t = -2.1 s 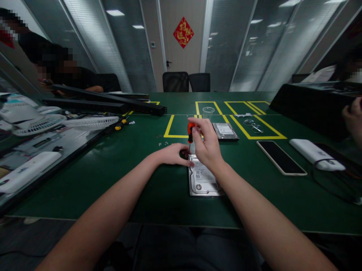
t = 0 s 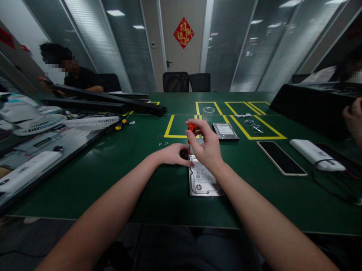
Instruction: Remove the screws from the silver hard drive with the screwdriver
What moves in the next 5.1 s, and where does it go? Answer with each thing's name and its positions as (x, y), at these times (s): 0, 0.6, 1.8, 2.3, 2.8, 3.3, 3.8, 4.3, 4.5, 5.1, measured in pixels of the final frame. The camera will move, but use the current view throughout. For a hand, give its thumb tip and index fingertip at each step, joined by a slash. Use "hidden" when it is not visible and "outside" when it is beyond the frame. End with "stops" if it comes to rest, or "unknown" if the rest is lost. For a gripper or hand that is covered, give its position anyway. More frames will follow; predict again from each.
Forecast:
right hand: (189, 133)/(187, 122) (195, 131)/(185, 120) (188, 133)/(186, 123) (196, 130)/(186, 121) (190, 132)/(186, 122) (187, 133)/(187, 124) (193, 130)/(186, 122) stops

